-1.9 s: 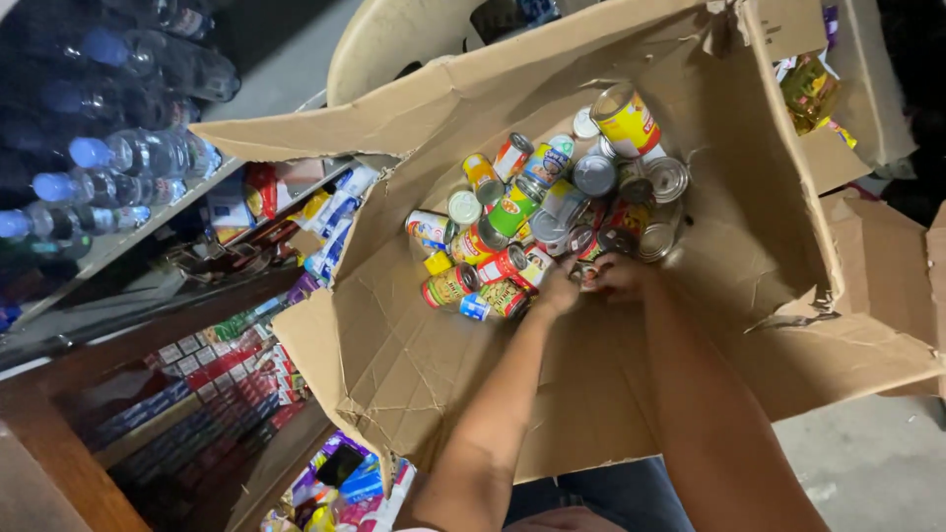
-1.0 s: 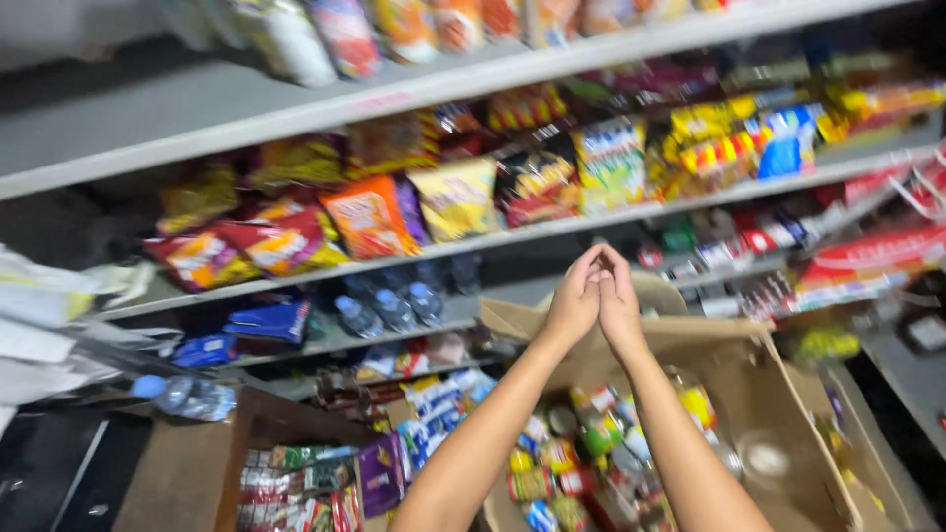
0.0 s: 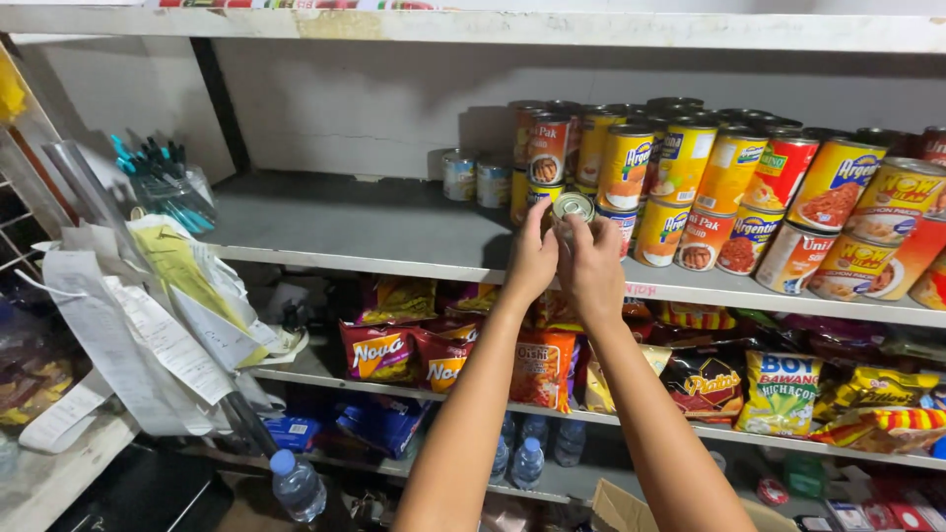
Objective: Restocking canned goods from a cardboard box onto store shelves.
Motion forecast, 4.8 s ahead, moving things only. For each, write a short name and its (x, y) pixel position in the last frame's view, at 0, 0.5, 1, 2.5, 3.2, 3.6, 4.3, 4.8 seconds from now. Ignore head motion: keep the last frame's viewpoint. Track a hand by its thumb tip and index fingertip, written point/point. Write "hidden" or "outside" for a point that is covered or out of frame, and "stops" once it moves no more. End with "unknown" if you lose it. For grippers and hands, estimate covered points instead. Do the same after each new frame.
white and green sardine can: (572, 216) (581, 253) (696, 351) outside hidden hidden hidden hidden
yellow-orange Argentina can: (625, 168) (625, 168) (625, 168) (625, 168) (625, 168) (625, 168) (629, 157) (647, 193)
left hand: (552, 229)/(545, 194) (561, 233)/(576, 220) (694, 332)/(706, 307) outside outside (736, 366)/(744, 338) (610, 218)/(598, 185) (606, 212)/(606, 179)
right hand: (558, 241)/(571, 213) (577, 265)/(606, 230) (763, 364)/(784, 338) outside outside (736, 365)/(738, 339) (610, 188)/(646, 162) (614, 207)/(640, 183)

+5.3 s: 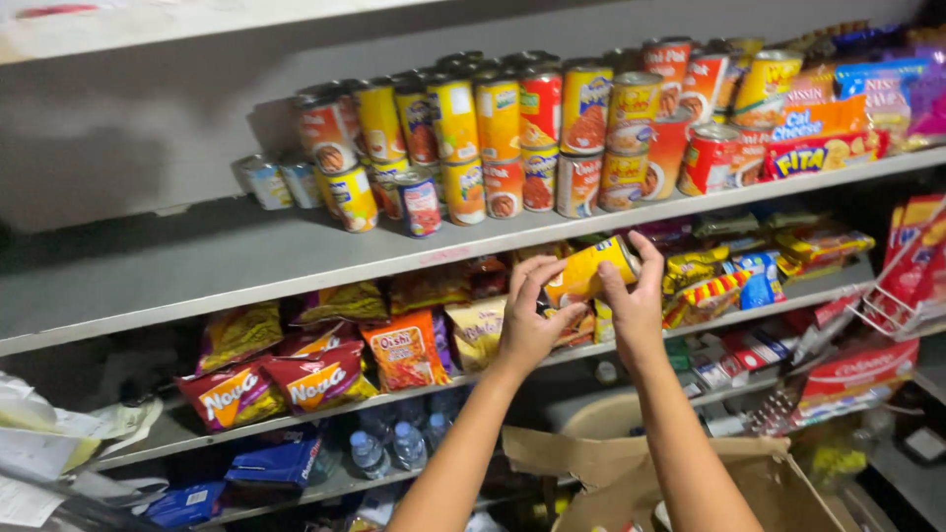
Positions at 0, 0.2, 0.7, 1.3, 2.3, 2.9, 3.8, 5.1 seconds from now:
yellow-orange Argentina can: (588, 272) (668, 361) outside outside hidden hidden hidden outside
small blue-labelled can: (420, 205) (420, 205) (420, 205) (420, 205) (420, 205) (423, 171) (456, 212) outside
left hand: (582, 308)/(560, 264) (668, 377)/(652, 346) outside outside (578, 339)/(581, 319) (422, 185)/(395, 151) (437, 199)/(436, 181) outside
right hand: (603, 267)/(628, 240) (705, 355)/(703, 336) outside outside (584, 341)/(581, 321) (424, 186)/(431, 137) (473, 228)/(507, 200) outside

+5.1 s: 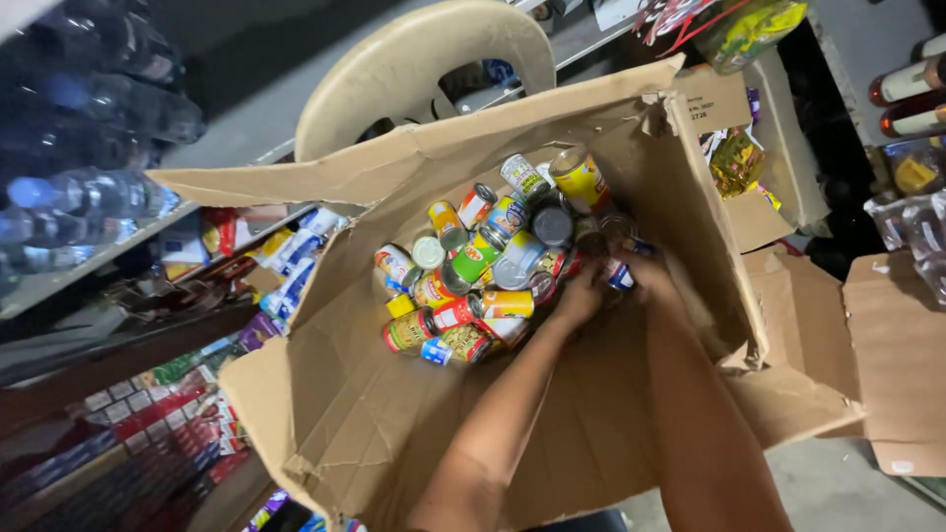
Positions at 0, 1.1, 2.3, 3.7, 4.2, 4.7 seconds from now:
small blue-labelled can: (619, 272) (664, 245) stops
red-orange Uni-Pak can: hidden hidden hidden (462, 204) (534, 296) (537, 319)
left hand: (606, 273)/(605, 260) (460, 109)/(467, 71) unknown
right hand: (612, 250)/(616, 246) (477, 103)/(477, 76) unknown

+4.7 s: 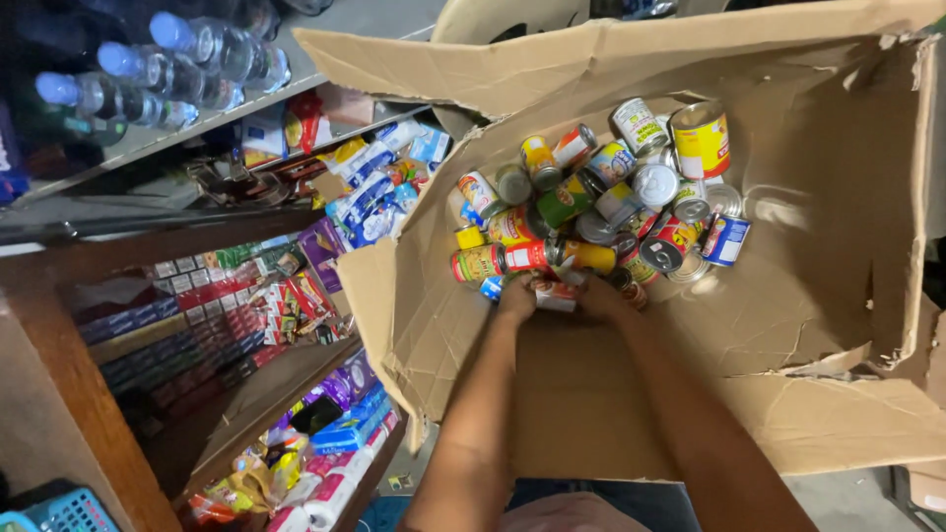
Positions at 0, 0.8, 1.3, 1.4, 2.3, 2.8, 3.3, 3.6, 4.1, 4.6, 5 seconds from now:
red-orange Uni-Pak can: (554, 296) hidden hidden hidden hidden hidden (534, 259) stops
yellow Argentina meat can: hidden hidden hidden hidden hidden hidden (552, 87) (615, 212) (622, 232) hidden hidden
left hand: (533, 285)/(540, 274) (351, 135)/(353, 69) unknown
right hand: (572, 294)/(577, 294) (385, 120)/(378, 100) unknown

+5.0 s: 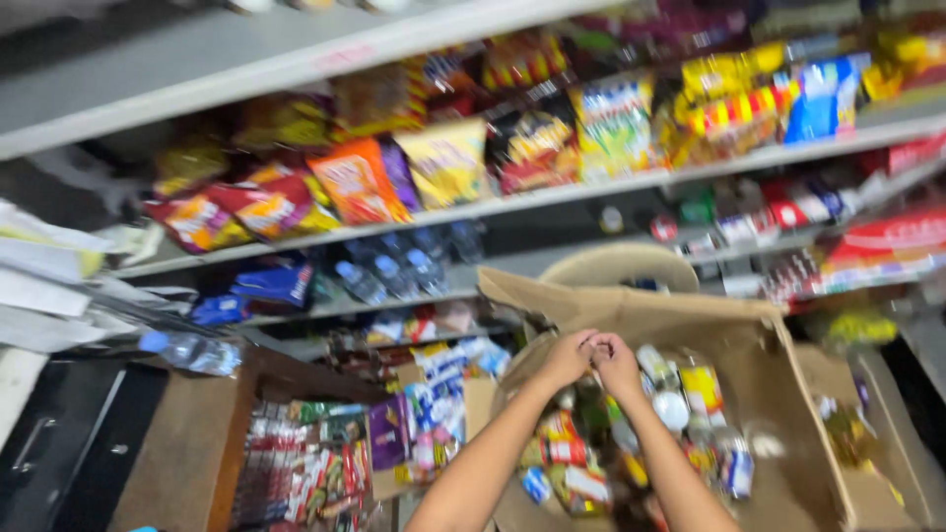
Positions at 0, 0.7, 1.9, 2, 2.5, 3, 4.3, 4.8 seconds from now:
light blue and white milk can: outside outside outside outside (25, 11) (477, 173) (631, 428) (632, 421)
left hand: (592, 343)/(594, 332) (66, 39)/outside (139, 18)/outside (134, 20)/outside (105, 25)/(95, 0) (480, 204)/(491, 148) (614, 440)/(609, 445) (636, 307)/(638, 289)
right hand: (592, 350)/(590, 343) (126, 46)/(119, 23) outside outside (137, 63)/outside (513, 180)/(558, 120) (648, 438)/(650, 409) (643, 308)/(637, 290)

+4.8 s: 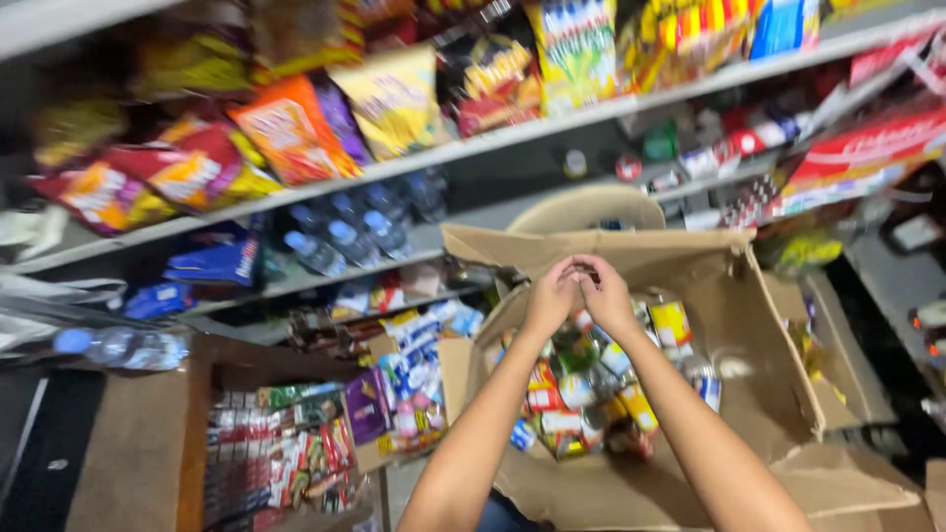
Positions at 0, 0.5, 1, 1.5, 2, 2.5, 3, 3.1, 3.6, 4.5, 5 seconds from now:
light blue and white milk can: outside outside outside outside outside outside outside outside (655, 244) (707, 433) (707, 434)
left hand: (574, 277)/(576, 258) (228, 88)/(200, 32) outside outside outside outside outside outside (643, 259)/(620, 235) (693, 439)/(708, 428) (646, 339)/(658, 326)
right hand: (582, 277)/(575, 260) (251, 86)/(215, 32) outside outside outside outside outside (28, 30)/outside (662, 251)/(673, 230) (679, 436)/(673, 427) (639, 336)/(634, 329)

